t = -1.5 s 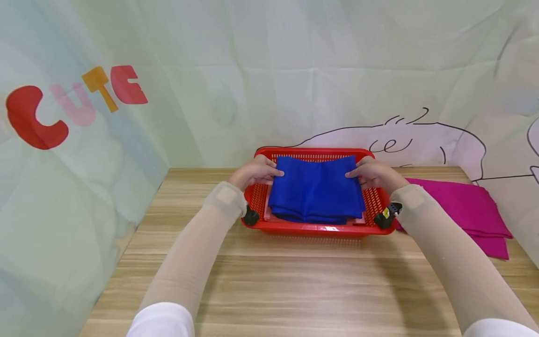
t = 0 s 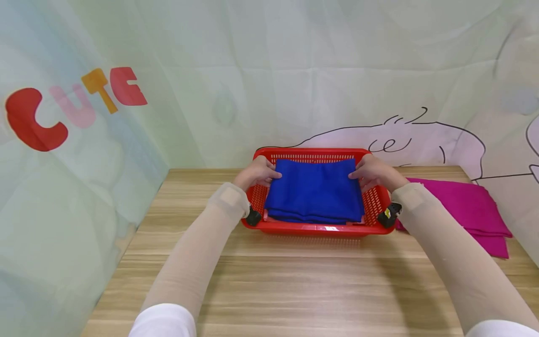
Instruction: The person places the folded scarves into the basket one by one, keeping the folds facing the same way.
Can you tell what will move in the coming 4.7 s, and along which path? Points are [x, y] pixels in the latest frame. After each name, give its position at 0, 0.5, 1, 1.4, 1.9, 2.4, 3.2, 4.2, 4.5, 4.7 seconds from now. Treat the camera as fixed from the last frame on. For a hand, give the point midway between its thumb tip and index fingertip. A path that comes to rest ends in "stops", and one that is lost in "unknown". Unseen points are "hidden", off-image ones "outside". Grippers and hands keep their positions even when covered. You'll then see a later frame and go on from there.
left hand: [269, 172] [266, 174] [269, 171] [269, 167] [264, 160] [260, 156] [248, 156] [245, 163] stops
right hand: [339, 175] [341, 172] [343, 169] [348, 164] [359, 159] [369, 159] [382, 170] [389, 194] [390, 202] [390, 209]

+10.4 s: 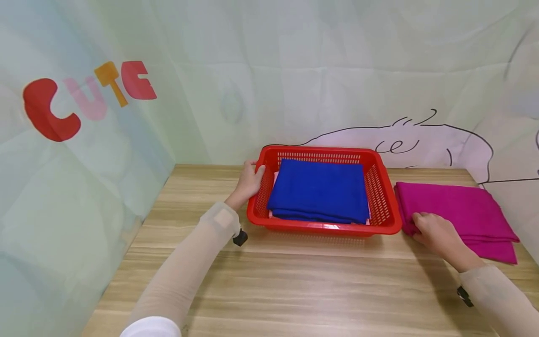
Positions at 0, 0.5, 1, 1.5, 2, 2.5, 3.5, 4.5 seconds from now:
folded magenta scarf: [456, 213] [457, 216] [457, 219] [458, 221] [457, 222] [458, 225] [459, 228] [460, 231]
right hand: [404, 230] [406, 234] [406, 237] [406, 240] [406, 242] [408, 245] [408, 251] [410, 255]

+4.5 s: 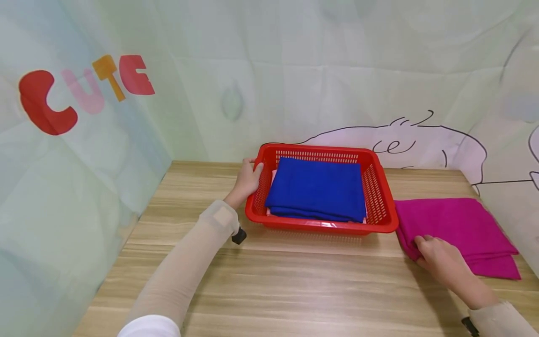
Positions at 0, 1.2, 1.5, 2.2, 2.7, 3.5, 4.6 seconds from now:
folded magenta scarf: [455, 230] [455, 235] [456, 237] [457, 243] [457, 246] [458, 251] [459, 258]
right hand: [406, 254] [408, 262] [409, 264] [409, 270] [410, 273] [412, 280] [411, 287]

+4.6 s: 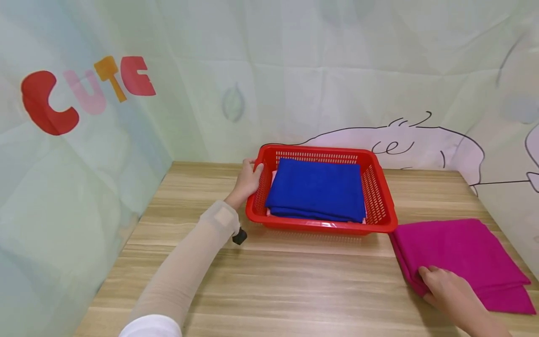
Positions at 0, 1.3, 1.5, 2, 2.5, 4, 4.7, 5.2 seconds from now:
folded magenta scarf: [458, 257] [458, 264] [458, 264] [458, 267] [458, 269] [454, 277] [452, 280] [450, 281]
right hand: [410, 287] [412, 295] [413, 295] [412, 298] [410, 301] [403, 311] [400, 313] [397, 315]

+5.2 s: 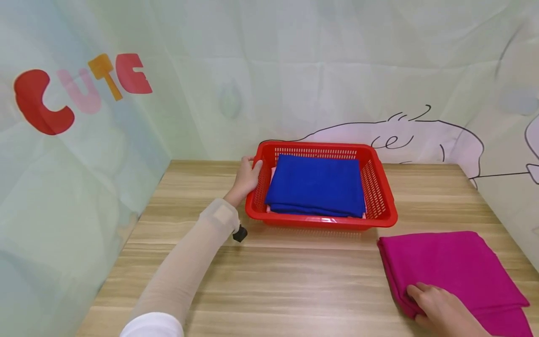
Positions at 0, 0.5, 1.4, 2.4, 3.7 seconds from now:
folded magenta scarf: [451, 275] [449, 277] [445, 279] [442, 281] [434, 283]
right hand: [398, 309] [395, 310] [393, 311] [389, 312] [380, 314]

